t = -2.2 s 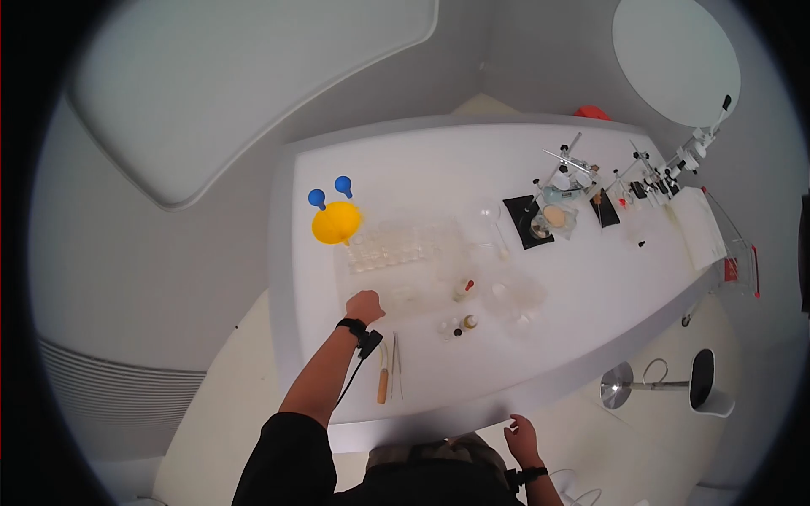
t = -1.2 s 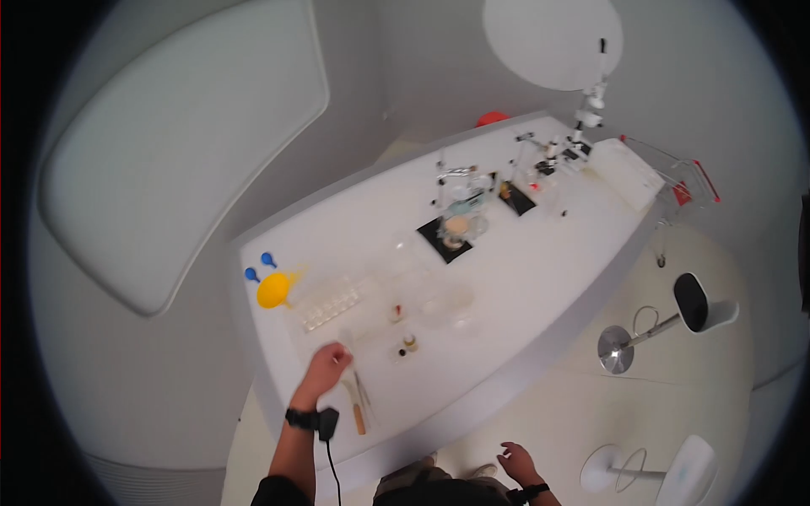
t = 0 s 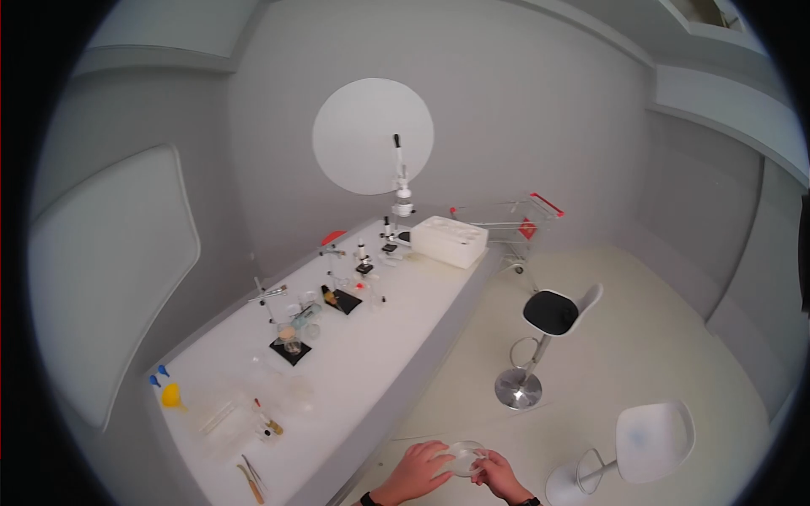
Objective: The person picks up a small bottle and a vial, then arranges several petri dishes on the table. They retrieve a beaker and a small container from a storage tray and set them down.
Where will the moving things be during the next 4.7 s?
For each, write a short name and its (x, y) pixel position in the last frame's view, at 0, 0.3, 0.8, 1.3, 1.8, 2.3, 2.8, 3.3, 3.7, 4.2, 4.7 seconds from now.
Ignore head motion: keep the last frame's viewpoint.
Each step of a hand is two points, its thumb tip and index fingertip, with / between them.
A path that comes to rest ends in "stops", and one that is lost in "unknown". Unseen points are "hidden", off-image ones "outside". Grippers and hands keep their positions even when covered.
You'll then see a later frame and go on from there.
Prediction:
clear petri dish base: (464, 458) (452, 446) (387, 418) (375, 415) (394, 410) (453, 389) (495, 362) (490, 308) (455, 299) (424, 285) (416, 304)
clear petri dish base: hidden hidden hidden hidden hidden (241, 406) (378, 393) (397, 337) stops
clear petri dish lid: hidden hidden hidden hidden hidden (241, 405) (377, 392) (397, 336) (392, 331) stops
clear petri dish lid: (464, 457) (451, 445) (386, 417) (375, 414) (394, 408) (453, 388) (495, 361) (490, 308) (454, 299) (423, 285) (415, 303)
left hand: (450, 473)/(452, 460) (323, 434)/(319, 425) (237, 433)/(235, 435) (249, 433)/(242, 436) (230, 434)/(228, 438) (244, 399)/(246, 406) (384, 385)/(377, 390) (405, 339)/(400, 342) (405, 334)/(403, 336) (421, 339)/(414, 342) (435, 347)/(430, 351)
right hand: (478, 462)/(474, 453) (468, 447)/(461, 449) (404, 421)/(404, 417) (393, 420)/(395, 417) (407, 417)/(409, 412) (465, 392)/(461, 389) (504, 366)/(500, 367) (498, 314)/(497, 316) (460, 301)/(460, 301) (426, 288)/(423, 287) (422, 304)/(417, 301)

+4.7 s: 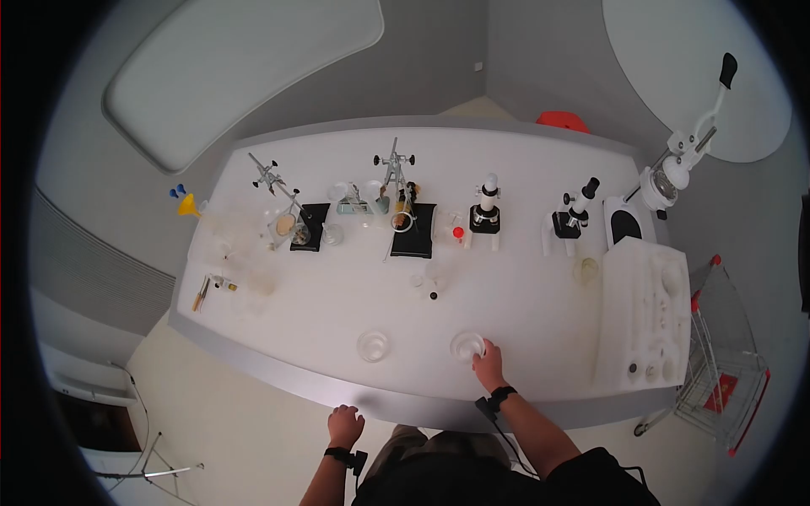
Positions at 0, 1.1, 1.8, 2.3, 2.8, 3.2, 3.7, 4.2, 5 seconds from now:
clear petri dish base: (467, 347) (355, 343) (331, 320) (331, 320) (334, 318) (348, 344) (344, 352) (344, 352) (341, 342)
clear petri dish base: (373, 345) (312, 324) (303, 313) (303, 313) (301, 308) (297, 329) (297, 334) (297, 334) (303, 330)
clear petri dish lid: (373, 344) (312, 323) (303, 312) (303, 312) (303, 307) (300, 327) (283, 307) (293, 308) (286, 320)
clear petri dish lid: (467, 344) (356, 340) (331, 319) (331, 319) (334, 316) (348, 342) (346, 332) (355, 327) (352, 335)
left hand: (361, 417)/(356, 411) (308, 338)/(308, 336) (290, 339)/(289, 337) (297, 292)/(296, 292) (300, 312)/(301, 308) (295, 345)/(298, 342) (284, 317)/(286, 316) (295, 320)/(295, 317) (295, 347)/(297, 346)
right hand: (477, 353)/(483, 340) (354, 359)/(357, 357) (326, 355)/(327, 354) (363, 317)/(365, 319) (332, 325)/(333, 318) (334, 360)/(336, 355) (329, 337)/(331, 338) (339, 330)/(341, 329) (323, 357)/(324, 353)

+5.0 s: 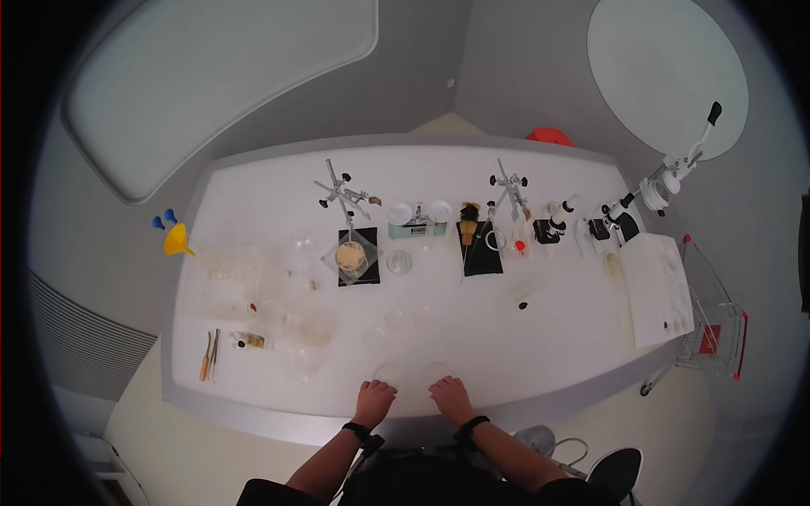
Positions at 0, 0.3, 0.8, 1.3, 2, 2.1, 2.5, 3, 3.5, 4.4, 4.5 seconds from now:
clear petri dish lid: (372, 369) (371, 376) (363, 382) (356, 388) (356, 388) (356, 388) hidden hidden hidden hidden hidden
clear petri dish lid: (455, 364) (454, 368) (463, 369) (470, 370) (470, 370) (470, 370) hidden hidden hidden hidden hidden
left hand: (392, 397)/(394, 395) (382, 397)/(383, 395) (360, 408)/(360, 402) (344, 455)/(339, 448) (337, 499)/(331, 495) (330, 494)/(325, 489) (277, 505)/(279, 497) (266, 505)/(265, 500) outside (411, 463)/(393, 441) (421, 444)/(378, 427)
right hand: (433, 397)/(433, 392) (447, 391)/(447, 388) (470, 403)/(469, 398) (465, 445)/(473, 445) (500, 484)/(507, 481) (489, 482)/(500, 478) (429, 488)/(429, 485) (369, 490)/(383, 489) (397, 500)/(402, 497) outside outside

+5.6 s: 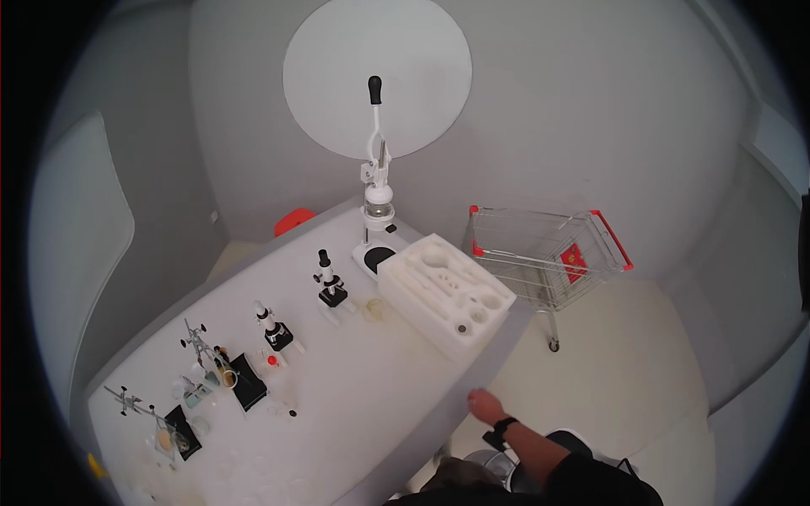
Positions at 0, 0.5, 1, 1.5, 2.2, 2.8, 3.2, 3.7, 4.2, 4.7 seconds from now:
small clear beaker: (478, 316) (478, 316) (479, 313) (481, 309) (470, 350) (456, 371) (453, 372) (457, 370) (471, 354) (458, 376)
clear glass beaker: (490, 301) (490, 301) (490, 301) (490, 301) (490, 301) (490, 301) (488, 305) (491, 296) (463, 348) (443, 381)

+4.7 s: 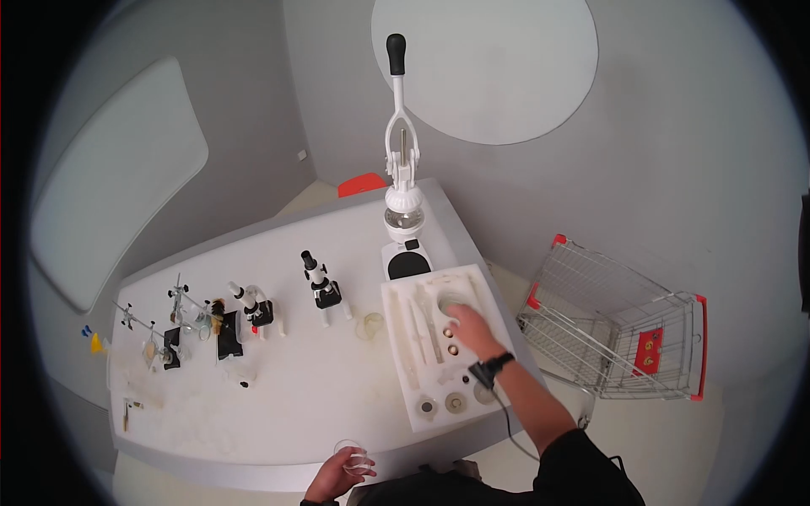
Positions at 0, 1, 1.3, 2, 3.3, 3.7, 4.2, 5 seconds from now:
small clear beaker: (354, 466) (334, 477) (324, 480) (249, 495) outside outside (151, 481) (148, 481)
clear glass beaker: (349, 454) (327, 466) (317, 468) (245, 485) outside (167, 504) (151, 474) (150, 461)
clear round glass container: (452, 302) (454, 302) (458, 297) (291, 457) (185, 378) stops
left hand: (350, 450)/(363, 454) (324, 464)/(339, 463) (314, 465)/(329, 466) (239, 482)/(252, 483) outside (166, 501)/(174, 504) (147, 471)/(156, 476) (141, 466)/(153, 474)
right hand: (448, 327)/(446, 316) (450, 304)/(452, 303) (462, 295)/(461, 291) (290, 468)/(292, 464) (186, 383)/(187, 384) (188, 386)/(187, 382) (151, 471)/(145, 460) (151, 471)/(152, 471)

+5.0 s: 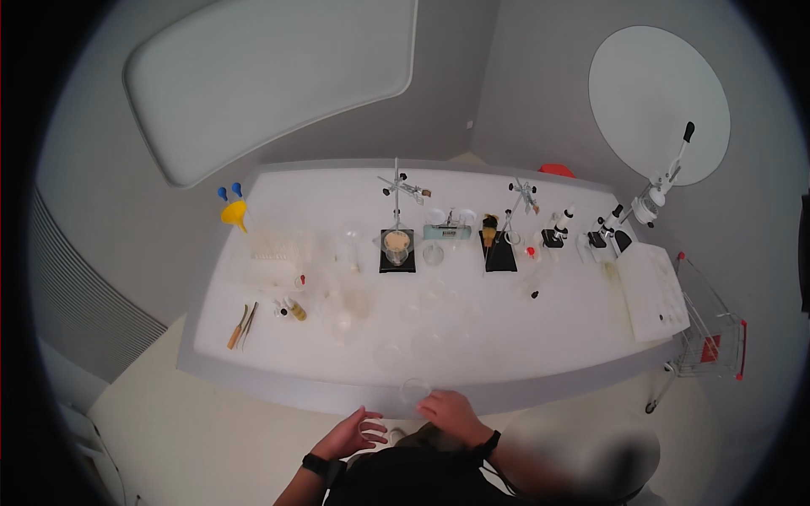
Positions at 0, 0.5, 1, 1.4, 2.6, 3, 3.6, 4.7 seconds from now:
small clear beaker: (363, 434) (345, 459) (373, 448) (417, 416) hidden hidden hidden hidden
clear glass beaker: (415, 392) (444, 320) stops
left hand: (361, 408)/(382, 419) (333, 439)/(352, 441) (363, 438)/(373, 436) (410, 413)/(420, 409) unknown
right hand: (422, 409)/(424, 408) (444, 326)/(444, 328) (437, 371)/(433, 365) (431, 427)/(420, 420) unknown

